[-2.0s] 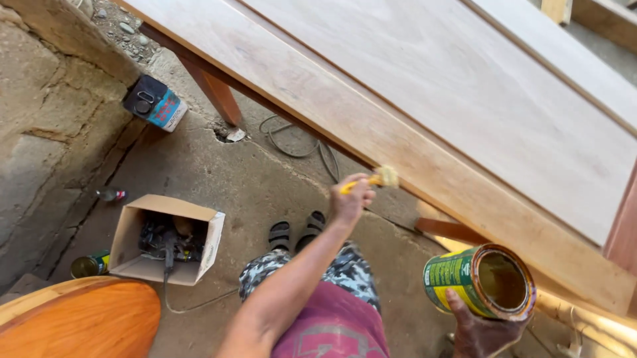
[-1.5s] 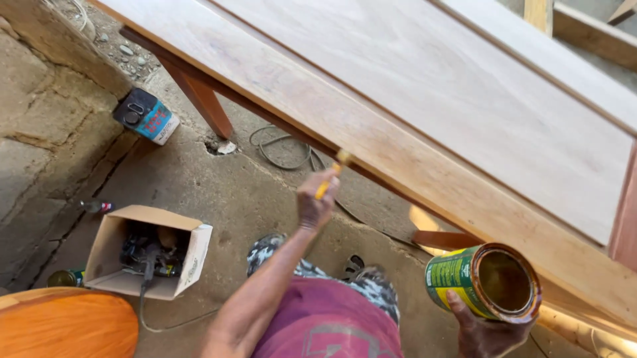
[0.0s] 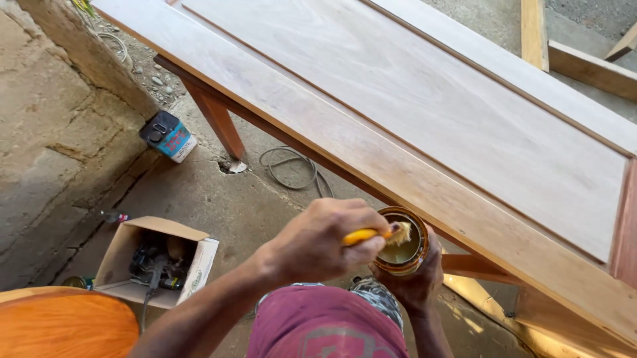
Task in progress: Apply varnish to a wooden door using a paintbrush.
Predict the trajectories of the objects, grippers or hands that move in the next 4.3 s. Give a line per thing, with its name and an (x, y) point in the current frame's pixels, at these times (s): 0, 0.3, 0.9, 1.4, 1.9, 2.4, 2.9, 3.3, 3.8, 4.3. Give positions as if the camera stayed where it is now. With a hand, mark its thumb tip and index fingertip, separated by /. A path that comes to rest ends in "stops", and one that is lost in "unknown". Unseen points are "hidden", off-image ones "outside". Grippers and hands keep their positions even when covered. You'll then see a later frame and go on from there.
yellow-handled paintbrush: (378, 235) (406, 236) (405, 228) (416, 223) (406, 208) (374, 209) (363, 213) (364, 222) (391, 240) (379, 238)
open green and yellow varnish can: (397, 243) (406, 241) (407, 242) (402, 246) (398, 240) (399, 229) (394, 230) (399, 233) (400, 233) (404, 226)
left hand: (380, 235)/(382, 234) (411, 240)/(403, 238) (407, 230)/(398, 225) (405, 225)/(393, 230) (396, 214)/(387, 221) (365, 198)/(370, 201) (341, 197)/(350, 200) (352, 220)/(359, 217) (377, 274)/(384, 261) (368, 272)/(373, 257)
right hand: (370, 262)/(425, 229) (372, 264)/(434, 227) (372, 259)/(434, 225) (366, 260)/(424, 221) (365, 257)/(424, 218) (370, 247)/(431, 214) (366, 249)/(426, 212) (372, 257)/(432, 217) (381, 251)/(431, 217) (380, 249)/(430, 213)

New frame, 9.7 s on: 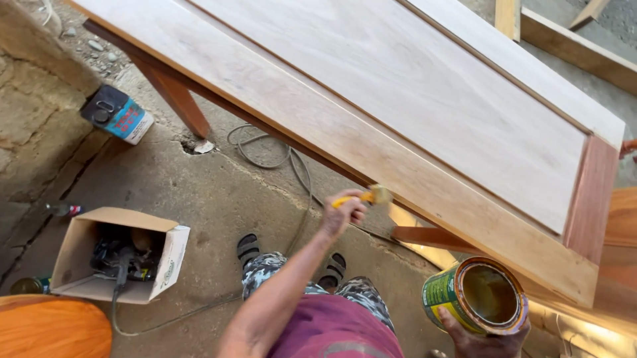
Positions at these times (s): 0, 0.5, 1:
yellow-handled paintbrush: (364, 198) (392, 223) (380, 210)
left hand: (355, 196)/(360, 190) (387, 226)/(389, 217) (378, 230)/(384, 219)

